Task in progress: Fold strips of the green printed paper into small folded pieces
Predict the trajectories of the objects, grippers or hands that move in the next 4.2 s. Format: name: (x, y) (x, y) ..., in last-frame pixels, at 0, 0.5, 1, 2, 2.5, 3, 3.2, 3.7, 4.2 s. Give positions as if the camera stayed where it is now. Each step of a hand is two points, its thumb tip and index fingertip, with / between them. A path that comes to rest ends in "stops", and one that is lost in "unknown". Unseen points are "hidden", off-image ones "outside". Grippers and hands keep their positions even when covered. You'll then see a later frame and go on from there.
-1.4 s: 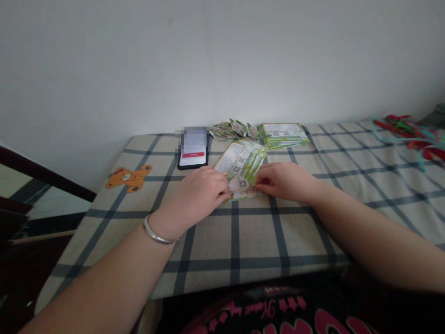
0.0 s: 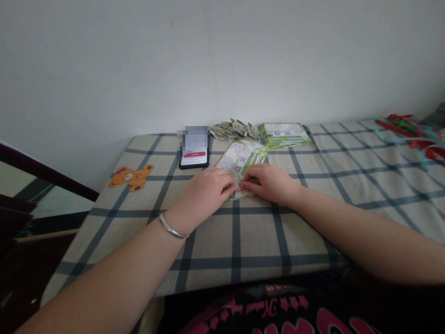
green and white printed paper strip: (239, 191) (239, 190) (237, 188) (240, 189) (237, 178) (238, 180) (238, 180) (235, 177) (234, 176)
left hand: (237, 189)/(230, 192) (236, 186)/(231, 187) (231, 183)/(231, 189) (229, 190)/(229, 186) (232, 187)/(229, 187) (231, 195)/(234, 192) stops
right hand: (242, 184)/(246, 186) (240, 184)/(246, 185) (248, 192)/(245, 193) (255, 182)/(247, 183) (247, 189)/(245, 188) (252, 187)/(247, 189) (250, 193)/(244, 195) (245, 179)/(241, 182) (241, 177)/(239, 181)

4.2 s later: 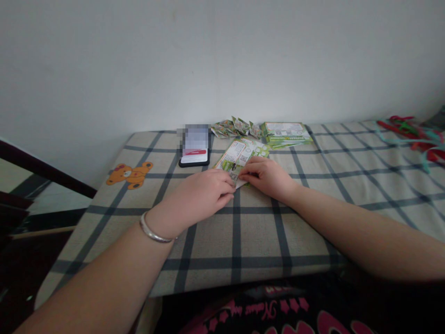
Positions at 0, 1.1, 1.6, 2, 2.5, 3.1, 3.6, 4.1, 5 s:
left hand: (232, 196)/(235, 195) (230, 191)/(238, 191) (231, 192)/(238, 189) (231, 190)/(237, 186) (228, 190)/(238, 189) stops
right hand: (243, 176)/(240, 180) (242, 176)/(241, 179) (249, 177)/(250, 179) (248, 175)/(247, 176) (249, 176)/(249, 177) (249, 176)/(249, 178) (251, 180)/(246, 183) stops

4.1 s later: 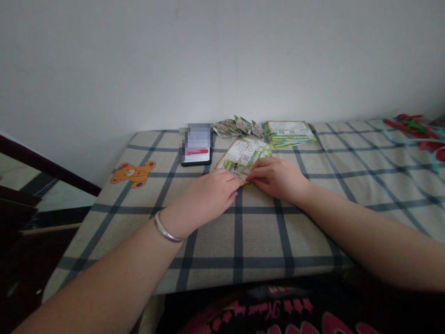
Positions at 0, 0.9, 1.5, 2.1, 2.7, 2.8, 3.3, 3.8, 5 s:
left hand: (237, 192)/(243, 187) (236, 192)/(242, 189) (235, 192)/(241, 190) (239, 196)/(242, 186) (239, 197)/(239, 192) (239, 197)/(239, 191) (237, 196)/(239, 189) (235, 192)/(237, 194) (229, 186)/(237, 183)
right hand: (254, 179)/(247, 182) (257, 181)/(248, 185) (256, 177)/(247, 182) (256, 177)/(247, 183) (255, 184)/(248, 185) (258, 182)/(251, 185) (266, 177)/(264, 183) (269, 178)/(266, 183) (258, 183)/(248, 179)

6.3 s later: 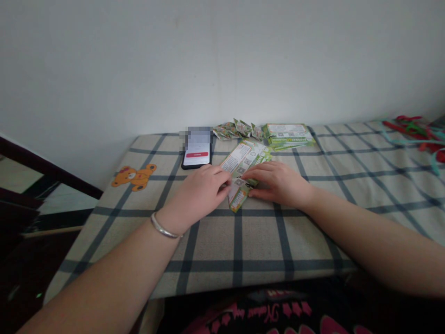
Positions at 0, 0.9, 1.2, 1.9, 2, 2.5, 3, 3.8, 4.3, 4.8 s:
green and white printed paper strip: (238, 192) (238, 190) (238, 189) (239, 189) (239, 189) (240, 188) (239, 189) (243, 186) stops
left hand: (230, 186)/(229, 186) (237, 199)/(239, 185) (237, 200)/(234, 190) (235, 194)/(231, 191) (236, 194)/(232, 191) (237, 187)/(230, 192) (237, 186)/(229, 191) (230, 191)/(231, 191) (232, 194)/(227, 195) (237, 186)/(232, 189)
right hand: (249, 193)/(242, 180) (247, 193)/(245, 187) (247, 194)/(246, 188) (249, 188)/(248, 191) (249, 188)/(249, 192) (248, 185)/(249, 189) (244, 182)/(247, 185) (261, 187)/(259, 191) (263, 188)/(266, 189) (254, 182)/(261, 186)

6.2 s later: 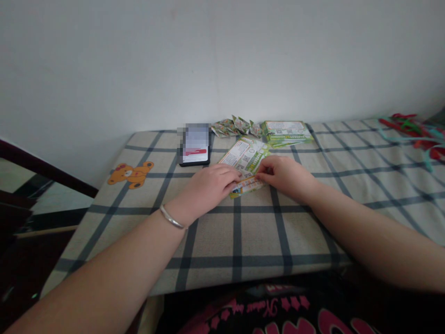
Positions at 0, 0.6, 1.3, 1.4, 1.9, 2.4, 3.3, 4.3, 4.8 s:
left hand: (236, 185)/(241, 183) (237, 189)/(249, 184) (238, 191)/(245, 187) (238, 191)/(244, 188) (237, 191)/(242, 189) (230, 194)/(235, 194) (231, 196)/(233, 199) (234, 191)/(240, 179) (235, 195)/(244, 174)
right hand: (259, 175)/(262, 179) (259, 173)/(263, 177) (254, 178)/(252, 180) (254, 183)/(249, 186) (255, 186)/(246, 188) (261, 183)/(260, 187) (274, 175)/(270, 178) (258, 179)/(259, 174) (258, 177)/(257, 179)

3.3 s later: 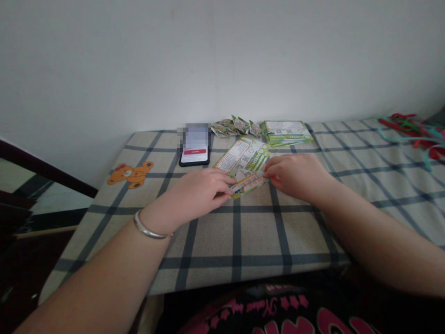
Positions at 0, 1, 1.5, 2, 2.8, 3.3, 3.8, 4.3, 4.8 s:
green and white printed paper strip: (247, 183) (242, 187) (241, 189) (238, 189) (241, 174) (239, 185) (244, 187) (245, 189) (245, 191)
left hand: (230, 196)/(232, 199) (233, 191)/(239, 179) (234, 195)/(242, 174) (234, 186)/(246, 173) (229, 175)/(233, 177) (224, 180)/(229, 183) (229, 183)/(232, 185) (229, 186)/(237, 188) (232, 188)/(235, 189)
right hand: (273, 175)/(269, 178) (257, 179)/(258, 174) (257, 177)/(256, 179) (253, 182)/(254, 182) (255, 181)/(252, 179) (257, 183)/(249, 179) (261, 187)/(242, 181) (258, 190)/(240, 183) (260, 190)/(250, 183)

